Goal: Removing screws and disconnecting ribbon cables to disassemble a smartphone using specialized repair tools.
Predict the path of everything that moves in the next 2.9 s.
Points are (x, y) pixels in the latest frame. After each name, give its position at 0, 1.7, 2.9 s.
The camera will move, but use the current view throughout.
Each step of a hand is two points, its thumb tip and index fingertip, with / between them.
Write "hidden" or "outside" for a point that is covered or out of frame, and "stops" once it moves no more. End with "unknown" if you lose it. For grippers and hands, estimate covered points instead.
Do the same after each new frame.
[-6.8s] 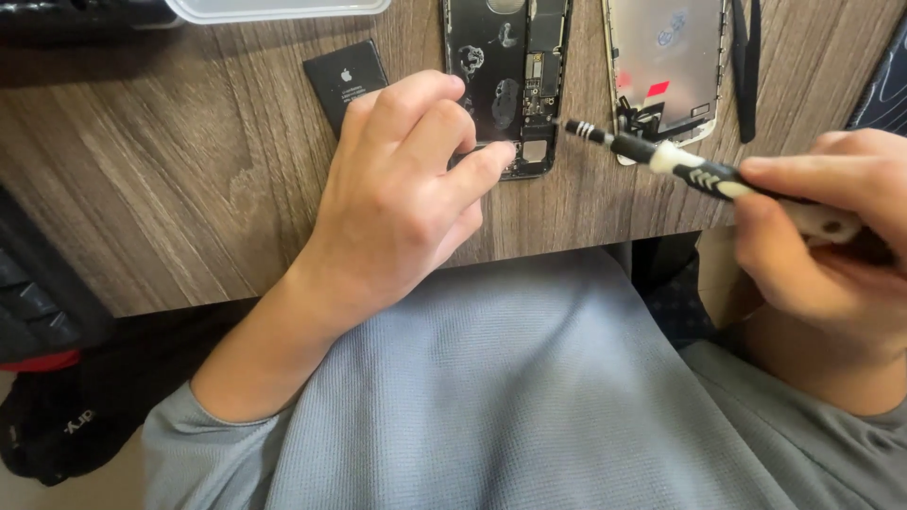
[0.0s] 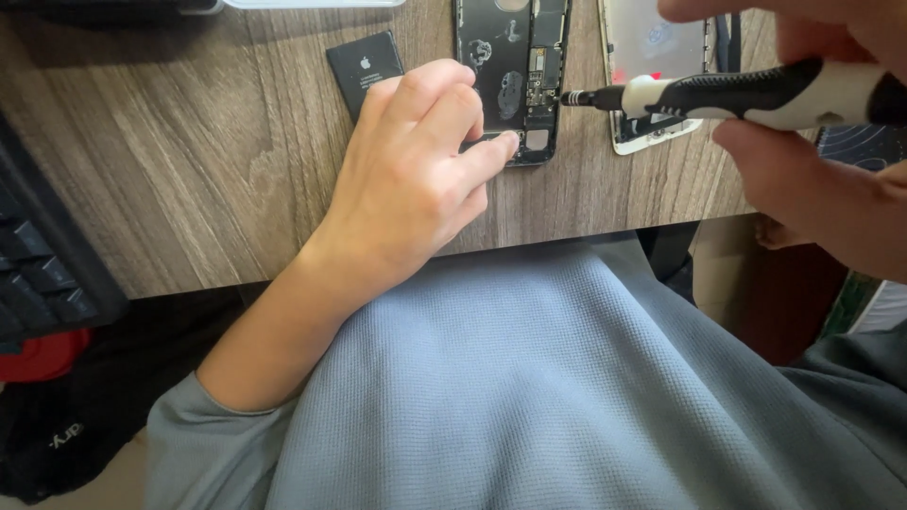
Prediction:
black and white precision screwdriver: (744, 96) hidden (737, 126)
left hand: (492, 134)/(503, 140) outside (492, 161)/(471, 117)

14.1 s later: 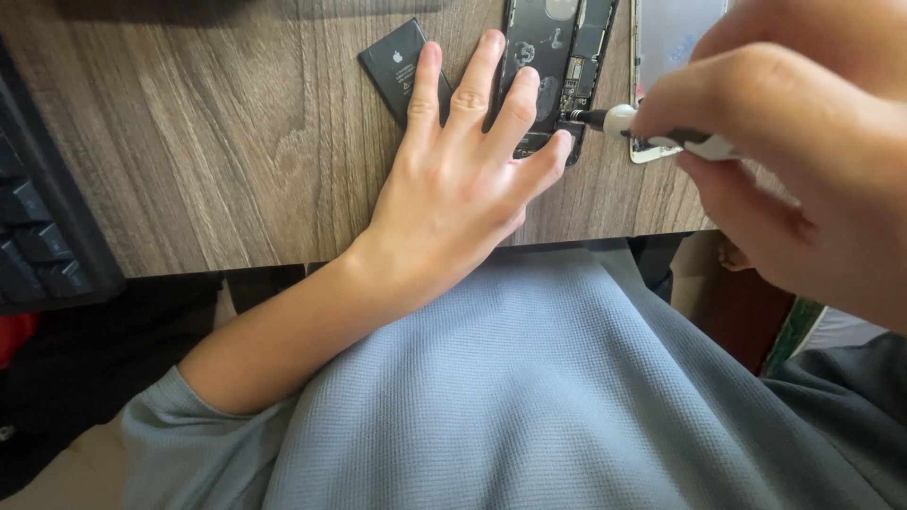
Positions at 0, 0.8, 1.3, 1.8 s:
left hand: (495, 154)/(554, 136) (514, 145)/(561, 137) (534, 152)/(573, 139) (547, 138)/(572, 135)

